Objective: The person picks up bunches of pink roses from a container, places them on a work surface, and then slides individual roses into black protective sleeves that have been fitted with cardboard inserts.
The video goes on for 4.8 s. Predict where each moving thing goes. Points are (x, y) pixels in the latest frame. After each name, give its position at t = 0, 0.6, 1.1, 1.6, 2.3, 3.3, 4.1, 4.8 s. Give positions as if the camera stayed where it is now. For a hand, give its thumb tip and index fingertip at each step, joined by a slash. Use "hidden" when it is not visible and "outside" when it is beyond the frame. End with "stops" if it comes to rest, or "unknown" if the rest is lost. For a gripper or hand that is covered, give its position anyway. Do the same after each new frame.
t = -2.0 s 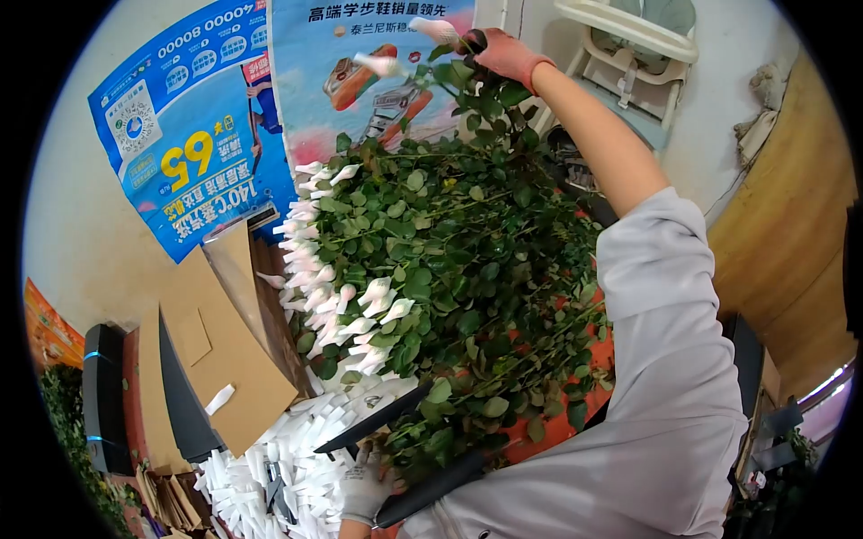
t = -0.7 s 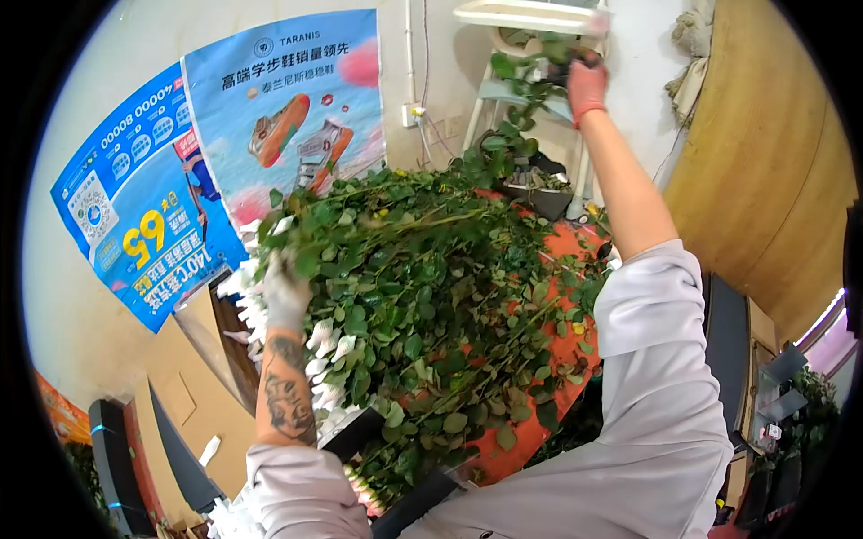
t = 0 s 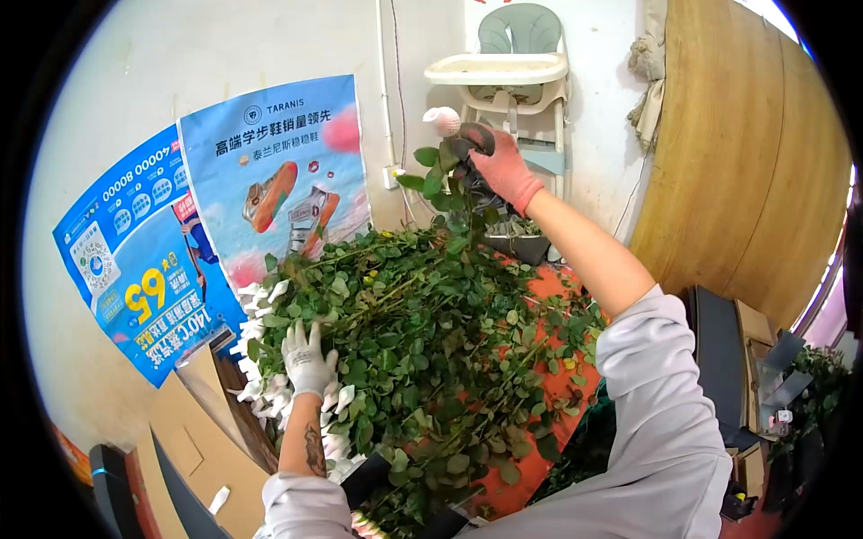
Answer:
single pink rose with leafy stem: (465, 209) (600, 162) (553, 145) (381, 425) (393, 462) (403, 461) (412, 466) (410, 467)
white mesh bud sleeve: (441, 120) (714, 87) (493, 148) (337, 476) (317, 534) hidden hidden hidden
left hand: (332, 353)/(310, 326) (328, 354)/(312, 330) (317, 332)/(305, 304) (338, 501)/(339, 482) outside outside/(369, 526) outside/(366, 523) outside/(371, 535)
right hand: (468, 147)/(464, 126) (672, 92)/(669, 96) (567, 159)/(564, 138) (388, 443)/(363, 438) (382, 494)/(357, 487) (384, 504)/(363, 505) (377, 508)/(363, 507) (380, 512)/(377, 511)

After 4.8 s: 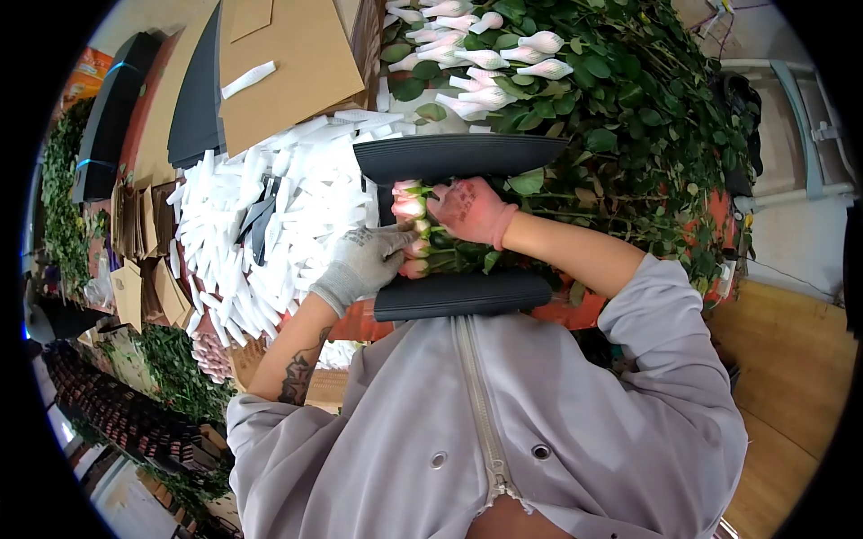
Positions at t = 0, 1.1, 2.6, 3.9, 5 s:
black corrugated wrapping sheet: (197, 101) (197, 101) (197, 101) (183, 85) (298, 45)
left hand: (402, 250)/(415, 235) (417, 231)/(417, 206) (401, 274)/(415, 268) (157, 117)/(149, 113) (179, 186)/(184, 145)
right hand: (444, 213)/(442, 208) (450, 253)/(447, 245) (443, 267)/(447, 247) (455, 254)/(444, 237) (608, 243)/(561, 140)

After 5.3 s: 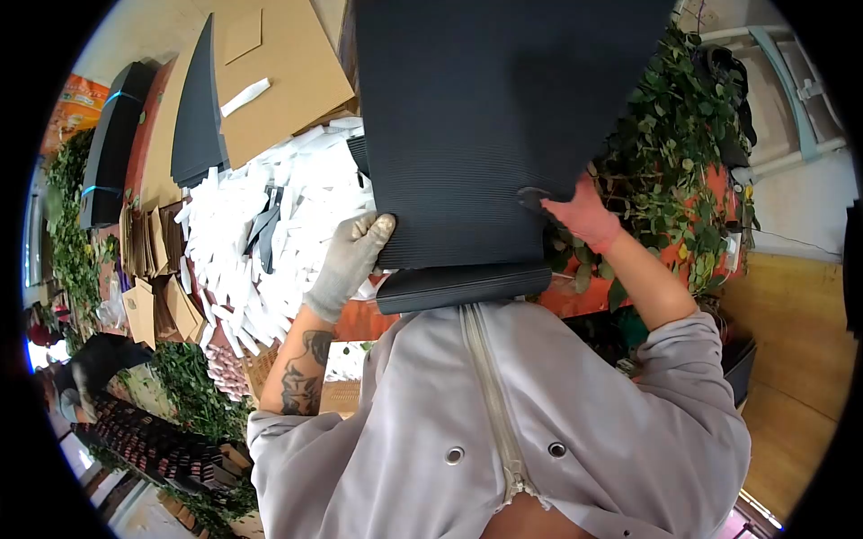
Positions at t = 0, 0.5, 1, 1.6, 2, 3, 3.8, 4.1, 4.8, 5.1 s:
black corrugated wrapping sheet: (479, 128) (437, 126) (445, 91) (445, 110) (455, 126) (441, 135) (435, 129) stops
small brown cardboard insert: hidden hidden (156, 316) (171, 305) (164, 297) (423, 211) (427, 223) (430, 223) (447, 223) (437, 217)
left hand: (393, 216)/(399, 235) (403, 248)/(395, 266) (434, 158)/(411, 142) (189, 310)/(169, 327) (175, 314)/(176, 308) (400, 255)/(392, 243) (399, 261)/(381, 256) (399, 258)/(380, 251) (441, 246)/(436, 214) (419, 230)/(427, 212)
right hand: (537, 192)/(543, 160) (465, 261)/(431, 245) (462, 259)/(434, 249) (458, 261)/(431, 250) (462, 265)/(435, 247) (444, 211)/(430, 196) (444, 217)/(457, 218) (450, 211)/(462, 218) (539, 150)/(519, 131) (533, 98)/(509, 71)

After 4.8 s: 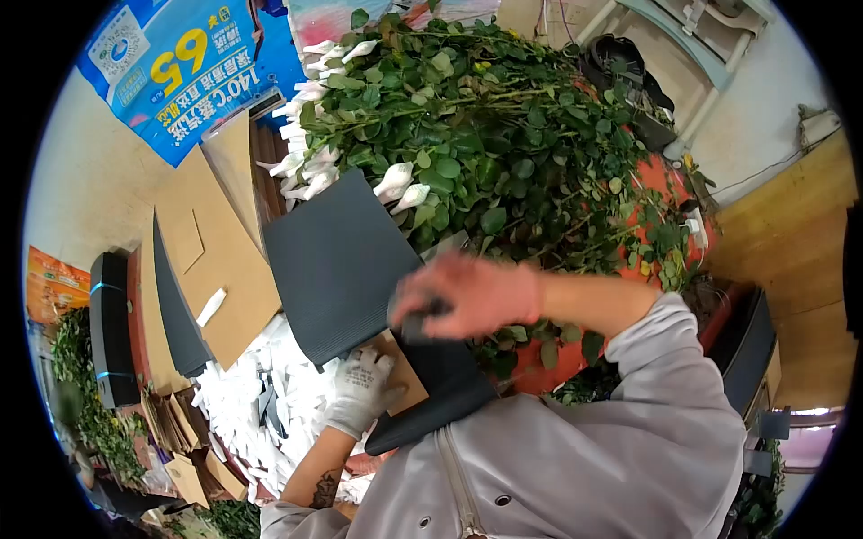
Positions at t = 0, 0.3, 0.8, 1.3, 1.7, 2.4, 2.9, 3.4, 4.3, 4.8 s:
small brown cardboard insert: (398, 373) (389, 371) (381, 372) (378, 368) (386, 369) stops
bunch of netted pink roses: hidden hidden hidden hidden hidden (388, 47) (361, 97) (370, 47) (741, 26) outside
left hand: (402, 390)/(390, 365) (382, 381)/(382, 366) (351, 386)/(348, 377) (376, 401)/(362, 395) (396, 400)/(385, 378) (315, 145)/(307, 120) (306, 141)/(300, 135) (290, 126)/(297, 127) (428, 175)/(421, 166) (324, 110)/(322, 102)
right hand: (417, 328)/(400, 313) (394, 289)/(366, 277) (419, 391)/(409, 387) (415, 392)/(397, 387) (336, 185)/(321, 167) (408, 66)/(404, 50) (351, 124)/(342, 108) (369, 56)/(362, 35) unknown

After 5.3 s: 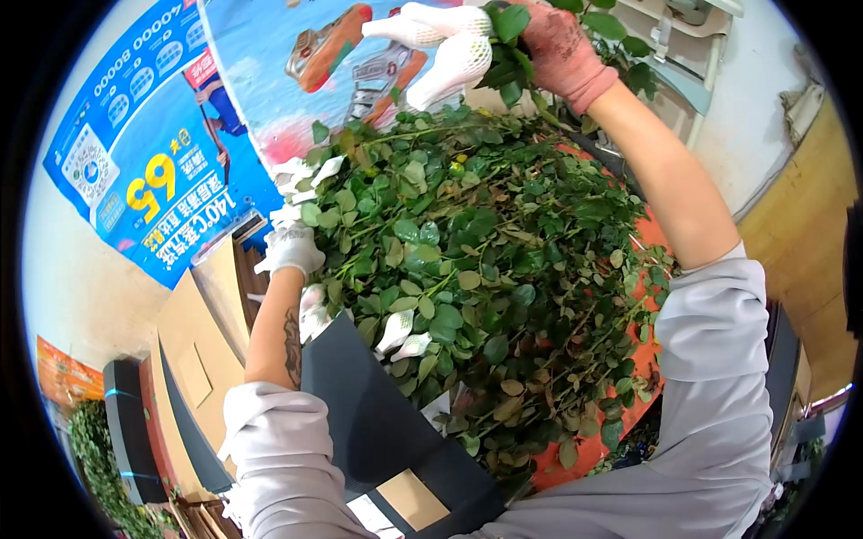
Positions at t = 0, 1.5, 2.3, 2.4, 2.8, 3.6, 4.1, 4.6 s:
bunch of netted pink roses: (533, 51) (369, 218) (529, 19) (614, 21) (773, 43) (441, 475) (427, 420) (556, 266)
left hand: (312, 252)/(306, 236) (277, 263)/(286, 270) (361, 288)/(352, 271) (360, 286)/(351, 270) (357, 283)/(346, 262) outside/(339, 501) (338, 455)/(342, 419) (347, 454)/(365, 432)
right hand: (498, 42)/(485, 17) (335, 238)/(312, 194) (523, 17)/outside outside unknown

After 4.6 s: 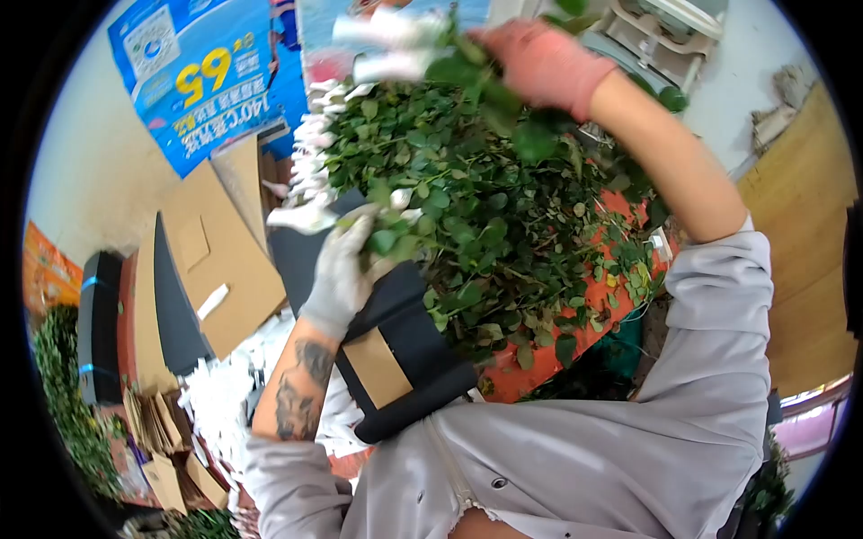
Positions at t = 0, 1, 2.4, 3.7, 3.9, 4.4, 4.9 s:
bunch of netted pink roses: (519, 88) (435, 348) (419, 347) (421, 352) (419, 353) (416, 358) (427, 364)
netted pink rose stem: hidden hidden (397, 334) (398, 327) (396, 331) (395, 335) (422, 342)
left hand: (367, 215)/(383, 206) (312, 357)/(319, 338) (364, 383)/(368, 383) (384, 394)/(375, 371) (385, 395)/(375, 375) (384, 395)/(371, 363) (388, 400)/(376, 365)
right hand: (489, 69)/(470, 29) (432, 361)/(414, 352) (414, 378)/(397, 362) (396, 347)/(391, 339) (395, 357)/(391, 349) (398, 344)/(383, 336) (424, 325)/(407, 316)

